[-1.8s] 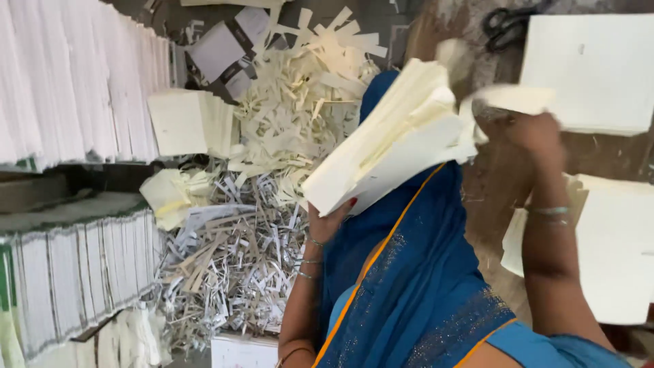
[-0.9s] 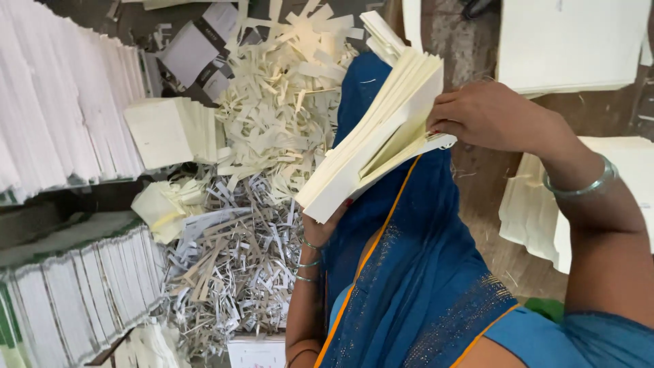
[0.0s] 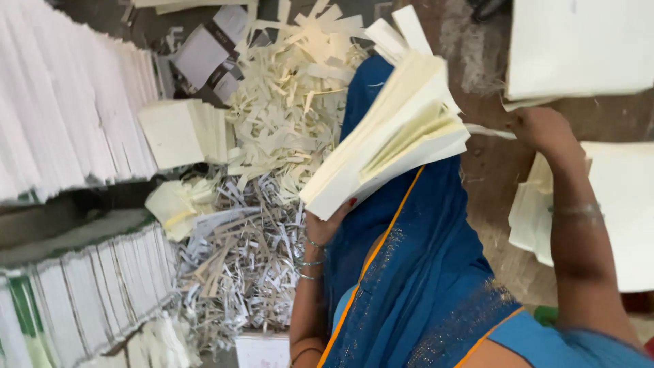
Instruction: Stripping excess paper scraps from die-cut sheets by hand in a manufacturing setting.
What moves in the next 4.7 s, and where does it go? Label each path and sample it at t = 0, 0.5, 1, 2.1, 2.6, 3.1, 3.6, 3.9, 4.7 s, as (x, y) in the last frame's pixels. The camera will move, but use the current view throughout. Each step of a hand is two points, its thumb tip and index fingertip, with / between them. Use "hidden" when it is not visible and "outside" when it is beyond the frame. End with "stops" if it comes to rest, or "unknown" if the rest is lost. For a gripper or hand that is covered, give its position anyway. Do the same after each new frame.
stack of cream die-cut envelope blanks: (388, 138) (372, 127) (385, 128) (377, 139) (380, 142) (384, 145) (401, 143) (394, 145) (406, 155)
left hand: (347, 205)/(339, 195) (353, 195)/(346, 184) (359, 194)/(352, 179) (354, 199)/(350, 186) (354, 197)/(349, 183) (357, 200)/(355, 188) (357, 207)/(351, 192) (353, 205)/(348, 190) (372, 212)/(365, 188)
right hand: (513, 121)/(518, 115) (380, 168)/(364, 146) (391, 168)/(370, 157) (443, 127)/(415, 90) (435, 134)/(426, 117) (427, 99)/(429, 90) (542, 31)/(540, 65) (499, 93)/(507, 84) (378, 216)/(361, 201)

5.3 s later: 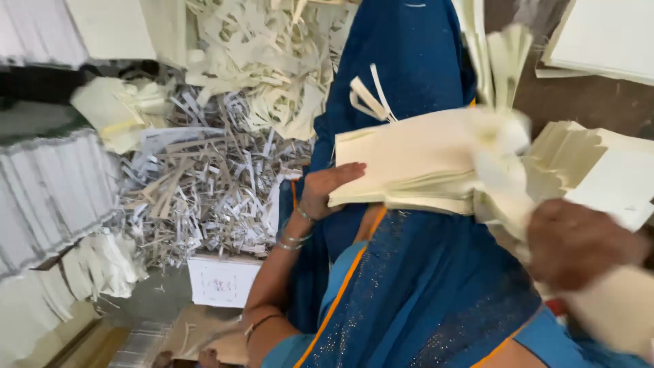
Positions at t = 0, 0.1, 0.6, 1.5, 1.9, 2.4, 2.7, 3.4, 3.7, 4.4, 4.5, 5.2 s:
stack of cream die-cut envelope blanks: (419, 164) (412, 159) (417, 151) (459, 140) (425, 136) (429, 125) (415, 126) (409, 140) (402, 140) (397, 124) (394, 124) (427, 97)
bunch of cream paper scrap strips: hidden hidden hidden hidden hidden hidden hidden hidden hidden (484, 51) (498, 55) outside
left hand: (362, 201)/(371, 178) (356, 192)/(360, 173) (363, 190)/(371, 171) (373, 181)/(371, 167) (366, 169)/(366, 147) (392, 182)/(389, 115) (411, 135)/(401, 111) (405, 159)/(413, 146) (402, 159)/(410, 149) (370, 158)/(384, 133) (367, 151)/(379, 127) (395, 129)/(364, 80)
right hand: (565, 258)/(542, 256) (643, 241)/(610, 245) outside/(645, 173) (439, 182)/(417, 142) (477, 164)/(486, 75) (455, 139)/(463, 94) (466, 116)/(484, 98) (444, 144)/(449, 145) (449, 141)/(460, 148) (553, 35)/(555, 37) (520, 92)/(531, 54) (449, 108)/(473, 74)

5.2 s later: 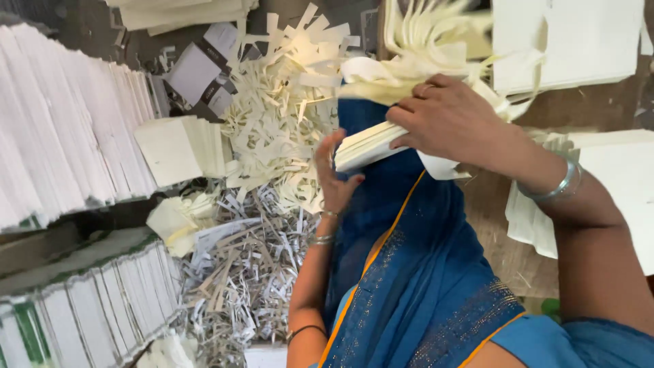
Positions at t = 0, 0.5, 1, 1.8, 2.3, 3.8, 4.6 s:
stack of cream die-cut envelope blanks: (383, 143) (404, 134) (412, 151) (392, 156) (364, 145) (381, 172) (388, 168)
bunch of cream paper scrap strips: (429, 56) (424, 70) (405, 90) (396, 110) (373, 100) (379, 68) (390, 54)
left hand: (370, 173)/(337, 141) (389, 152)/(377, 103) (382, 171)/(386, 142) (382, 171)/(372, 149) (359, 158)/(354, 131) (374, 130)/(347, 116) (376, 134)/(353, 112)
right hand: (397, 148)/(406, 120) (434, 130)/(404, 113) (440, 160)/(415, 95) (396, 164)/(407, 131) (395, 155)/(411, 121) (374, 116)/(386, 103) (403, 79)/(393, 70)

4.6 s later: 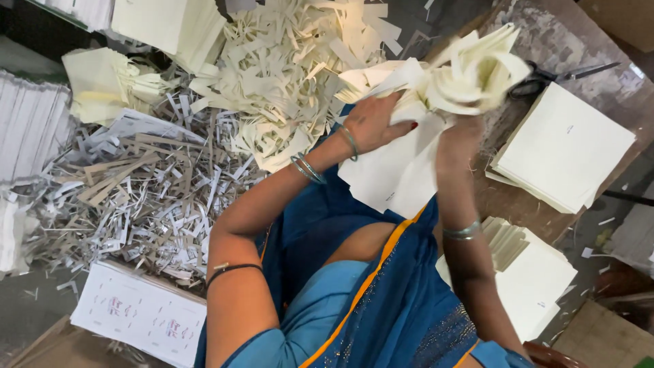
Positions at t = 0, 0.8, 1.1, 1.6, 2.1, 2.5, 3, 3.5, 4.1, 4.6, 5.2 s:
stack of cream die-cut envelope blanks: (393, 164) (407, 168) (403, 175) (408, 172) (434, 183) (434, 182) (407, 156) (432, 188) (422, 182) (454, 189) (410, 155)
bunch of cream paper scrap strips: (470, 74) (478, 73) (454, 72) (471, 86) (459, 92) (457, 92) (505, 93) (485, 126) (464, 119) (467, 110) (494, 130)
left hand: (414, 127)/(404, 96) (417, 139)/(398, 112) (423, 142)/(406, 112) (431, 152)/(412, 128) (435, 170)/(421, 138) (431, 169)/(414, 141) (388, 143)/(375, 109) (411, 200)/(409, 166) (420, 194)/(415, 168) (414, 216)/(419, 191) (393, 171)/(394, 137)
right hand: (464, 101)/(461, 88) (476, 116)/(493, 111) (440, 127)/(449, 112) (453, 139)/(458, 116) (462, 156)/(458, 133) (453, 161)/(453, 141) (541, 130)/(527, 124) (472, 160)/(490, 131) (439, 155)/(445, 150) (516, 126)/(537, 106) (441, 170)/(439, 159)

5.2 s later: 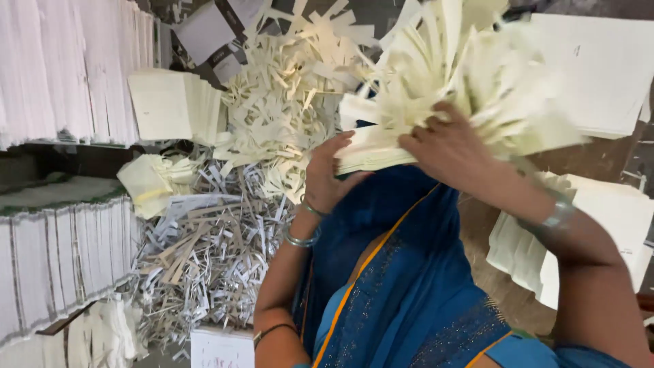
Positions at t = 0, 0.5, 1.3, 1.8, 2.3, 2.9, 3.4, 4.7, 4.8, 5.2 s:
stack of cream die-cut envelope blanks: (380, 150) (401, 142) (401, 181) (392, 129) (410, 144) (409, 130) (402, 133) (573, 246) (555, 192) (453, 118)
bunch of cream paper scrap strips: (460, 82) (414, 76) (428, 102) hidden hidden (325, 49) hidden hidden hidden hidden
left hand: (371, 172)/(354, 143) (387, 158)/(376, 140) (376, 168)/(382, 161) (363, 159)/(343, 153) (373, 173)/(370, 155) (384, 149)/(365, 110) (379, 145)/(367, 119) (460, 183)/(472, 163) (438, 169)/(450, 153) (403, 140)/(396, 118)
right hand: (419, 149)/(412, 140) (440, 149)/(422, 122) (419, 161)/(416, 164) unknown

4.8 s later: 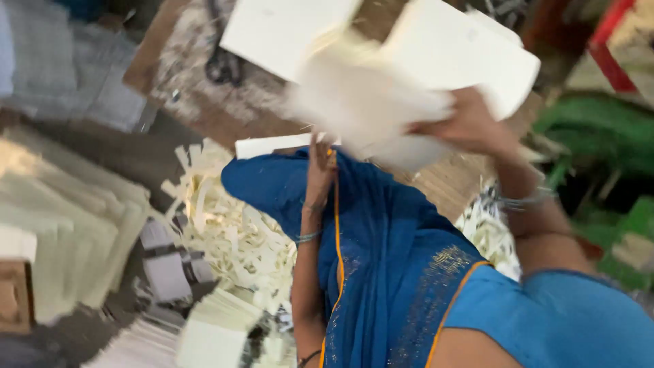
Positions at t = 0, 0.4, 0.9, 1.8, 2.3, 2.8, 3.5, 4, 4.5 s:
stack of cream die-cut envelope blanks: (370, 102) (263, 171) (331, 193) (474, 92) stops
stack of rectangular cream sheets: (286, 31) (286, 31) (286, 31) (286, 31) (286, 31) (286, 31) (345, 72) (397, 126) (358, 128)
left hand: (330, 162)/(321, 145) (266, 217)/(244, 215) (294, 215)/(265, 207) (341, 159)/(347, 145) (418, 162)/(404, 134) (362, 149)/(331, 136) (365, 120)/(341, 117) (348, 157)/(329, 145) (317, 165)/(309, 156)
right hand: (410, 131)/(417, 103) (342, 191)/(332, 112) (371, 196)/(364, 170) (522, 60)/(522, 63) (403, 17)/outside (356, 4)/outside (350, 65)/(346, 43) (450, 112)/(448, 96) (388, 115)/(380, 93)

